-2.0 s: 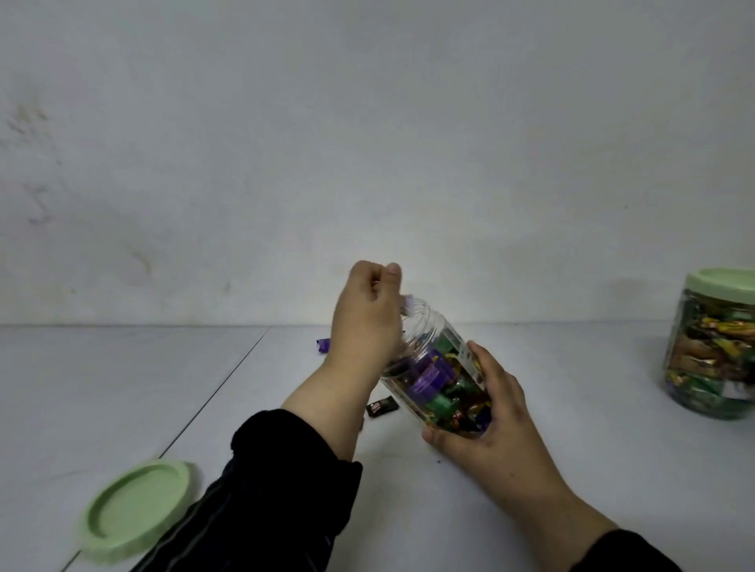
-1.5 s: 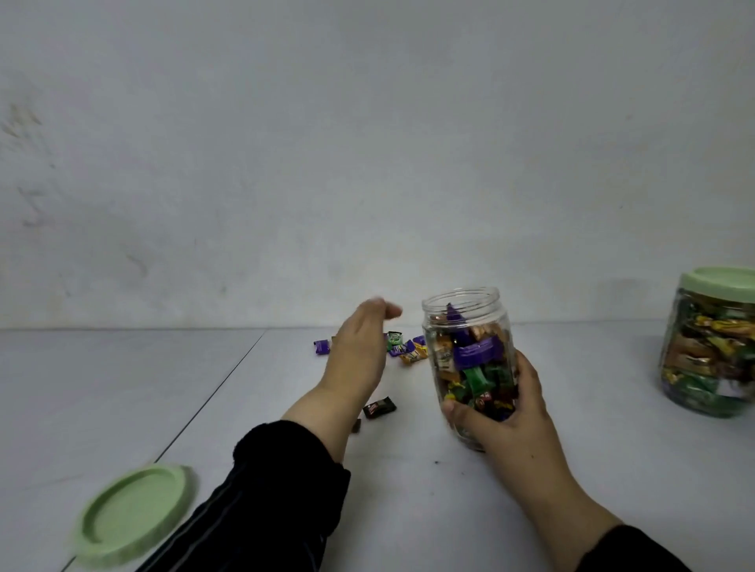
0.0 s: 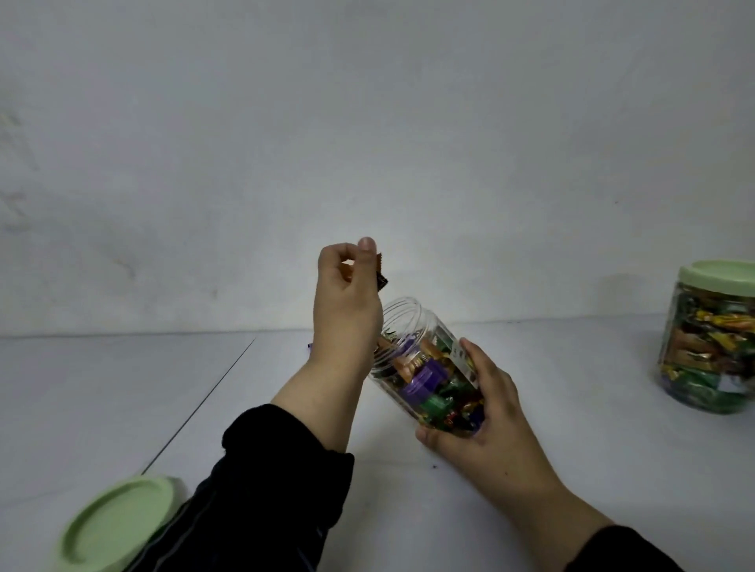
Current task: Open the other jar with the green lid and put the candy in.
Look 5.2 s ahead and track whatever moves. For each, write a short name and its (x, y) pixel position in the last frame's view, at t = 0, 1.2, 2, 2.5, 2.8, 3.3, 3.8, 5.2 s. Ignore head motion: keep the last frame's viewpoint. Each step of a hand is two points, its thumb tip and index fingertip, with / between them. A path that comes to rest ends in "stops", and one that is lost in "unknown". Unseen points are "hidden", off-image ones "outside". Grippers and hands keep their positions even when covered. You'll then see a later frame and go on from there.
clear candy jar with green lid: (425, 368) (460, 361) (456, 362) (435, 368) (447, 357) (505, 353) (499, 352) (439, 419)
bunch of orange, green and purple wrapped candies: (314, 350) (314, 350) (370, 354) (408, 289) (414, 313) (489, 300) (490, 308) hidden
bunch of purple, green and gold wrapped candies: (398, 349) (398, 349) (398, 349) (398, 349) (398, 349) (398, 349) (431, 345) (327, 385)
left hand: (368, 234)/(372, 258) (387, 355)/(351, 322) (360, 355)/(366, 350) (404, 289)/(429, 271) (401, 267)/(426, 238) (433, 381)/(384, 335) (436, 349)/(431, 339) (430, 250)/(440, 318)
right hand: (420, 434)/(464, 344) (436, 406)/(488, 337) (433, 411)/(480, 337) (421, 424)/(462, 340) (425, 412)/(472, 336) (466, 389)/(530, 336) (461, 391)/(528, 338) (403, 500)/(461, 385)

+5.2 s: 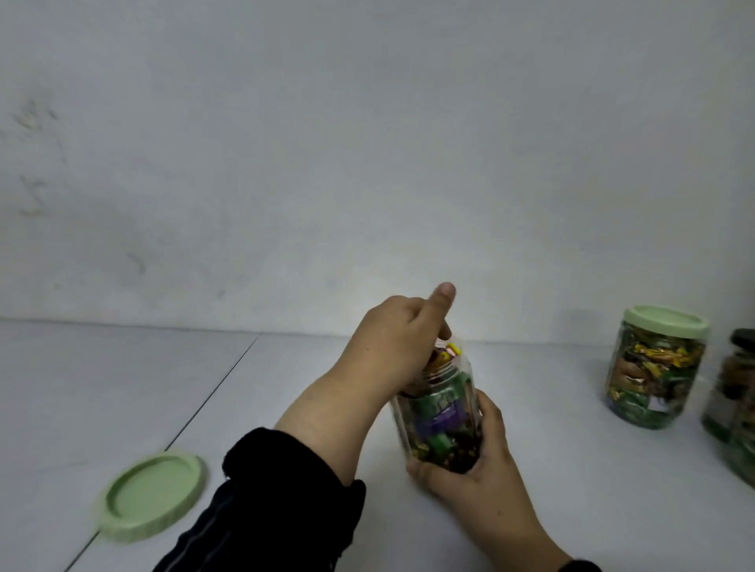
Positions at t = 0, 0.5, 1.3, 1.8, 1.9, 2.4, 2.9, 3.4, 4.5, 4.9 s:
clear candy jar with green lid: (438, 413) (447, 408) (431, 422) (427, 432) (428, 433) (394, 435) (355, 465) (349, 466) (330, 460) (348, 488)
light green lid: (151, 495) (151, 495) (151, 495) (208, 469) (216, 465) (282, 415) (294, 435) hidden hidden (275, 417)
bunch of purple, green and gold wrapped candies: (441, 354) (475, 350) (445, 381) (414, 397) (413, 396) (358, 419) hidden hidden hidden hidden
left hand: (447, 281)/(447, 332) (395, 294)/(446, 334) (312, 401)/(293, 386) (232, 482)/(194, 443) (237, 489)/(210, 442) (285, 387)/(298, 362) (327, 445)/(319, 366) (305, 397)/(304, 400) (281, 392)/(307, 419) (316, 414)/(311, 395)
right hand: (406, 475)/(455, 387) (414, 463)/(459, 391) (391, 484)/(444, 404) (385, 489)/(449, 408) (385, 489)/(448, 407) (369, 516)/(420, 409) (351, 553)/(385, 417) (369, 540)/(384, 411) (360, 521)/(376, 429) (360, 569)/(390, 446)

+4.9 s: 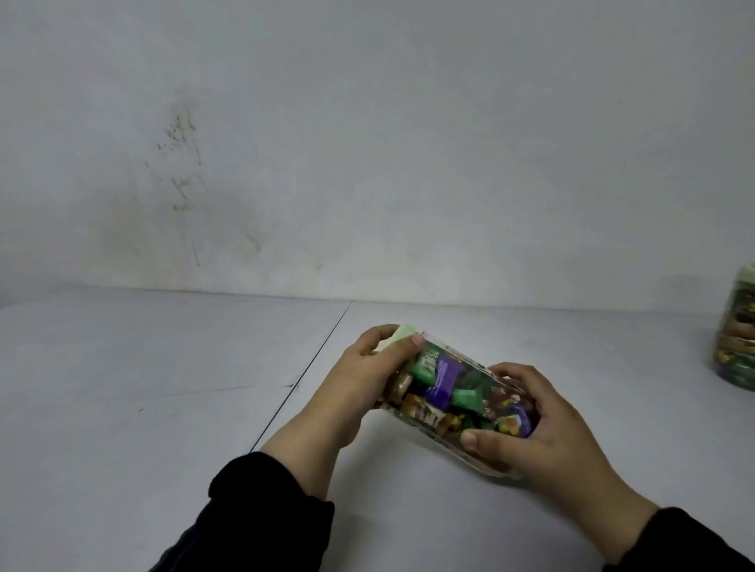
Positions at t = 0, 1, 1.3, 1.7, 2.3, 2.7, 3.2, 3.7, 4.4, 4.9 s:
clear candy jar with green lid: (454, 401) (448, 378) (439, 384) (457, 392) (462, 390) (458, 393) (455, 402) (479, 378) (508, 361) (520, 322)
light green lid: (398, 342) hidden hidden (396, 338) (428, 347) (423, 346) (418, 352) (468, 334) (517, 310) (528, 280)
clear candy jar with green lid: (738, 330) (738, 330) (738, 330) (738, 330) (738, 330) (738, 330) (738, 330) (738, 330) (738, 330) outside
left hand: (428, 342)/(417, 334) (396, 323)/(408, 339) (386, 318)/(405, 345) (433, 351)/(418, 316) (477, 352)/(436, 307) (452, 359)/(446, 316) (440, 337)/(440, 337) (485, 388)/(456, 338) (547, 404)/(490, 339) (551, 351)/(501, 308)
right hand: (471, 451)/(487, 375) (457, 435)/(498, 353) (445, 451)/(492, 358) (501, 368)/(454, 425) (432, 455)/(471, 339) (448, 465)/(467, 360) (438, 464)/(460, 360) (459, 444)/(495, 351) (631, 412)/(646, 383) (715, 347)/outside

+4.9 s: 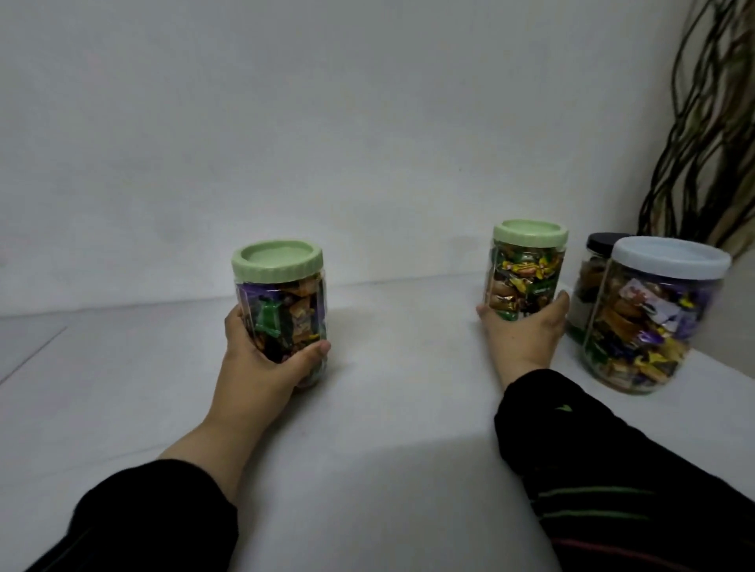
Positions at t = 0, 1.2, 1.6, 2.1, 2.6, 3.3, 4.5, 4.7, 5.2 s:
clear candy jar with green lid: (283, 316) (167, 309) stops
light green lid: (277, 259) (156, 257) (149, 254) stops
clear candy jar with green lid: (524, 277) (257, 298) (251, 299) stops
candy jar with pale blue lid: (650, 315) (650, 315) (650, 315) (650, 315) (650, 315) (623, 309) (411, 299) (336, 307) (335, 309)
candy jar with black lid: (592, 283) (592, 283) (592, 283) (592, 283) (592, 283) (592, 283) (520, 299) (456, 309) (412, 305)
left hand: (324, 347)/(263, 299) (204, 328)/(127, 297) (190, 329)/(127, 290) (210, 374)/(141, 346) (461, 445)/(456, 430) (661, 370)/(595, 311) (444, 341)/(381, 302) (381, 342)/(304, 310) (364, 364)/(293, 338)
right hand: (482, 307)/(563, 295) (229, 351)/(285, 290) (239, 362)/(273, 295) (303, 389)/(325, 340) (618, 424)/(608, 427) (667, 373)/(647, 351) (485, 336)/(518, 286) (424, 342)/(458, 298) (385, 355)/(426, 301)

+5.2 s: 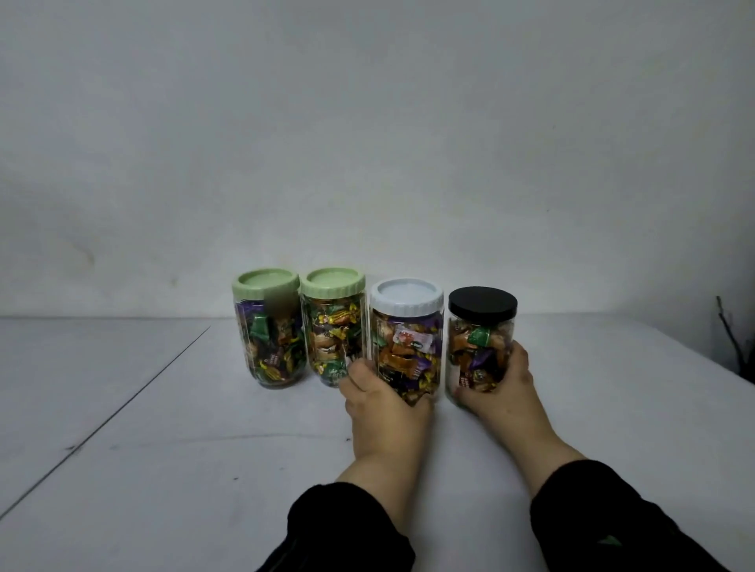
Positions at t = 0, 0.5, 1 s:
candy jar with pale blue lid: (406, 341) (399, 326) (400, 320)
candy jar with black lid: (479, 344) (469, 335) (459, 323)
left hand: (428, 396)/(368, 362) (416, 373)/(368, 343) (411, 363)/(368, 336)
right hand: (450, 389)/(496, 342) (443, 377)/(489, 331) (434, 364)/(478, 324)

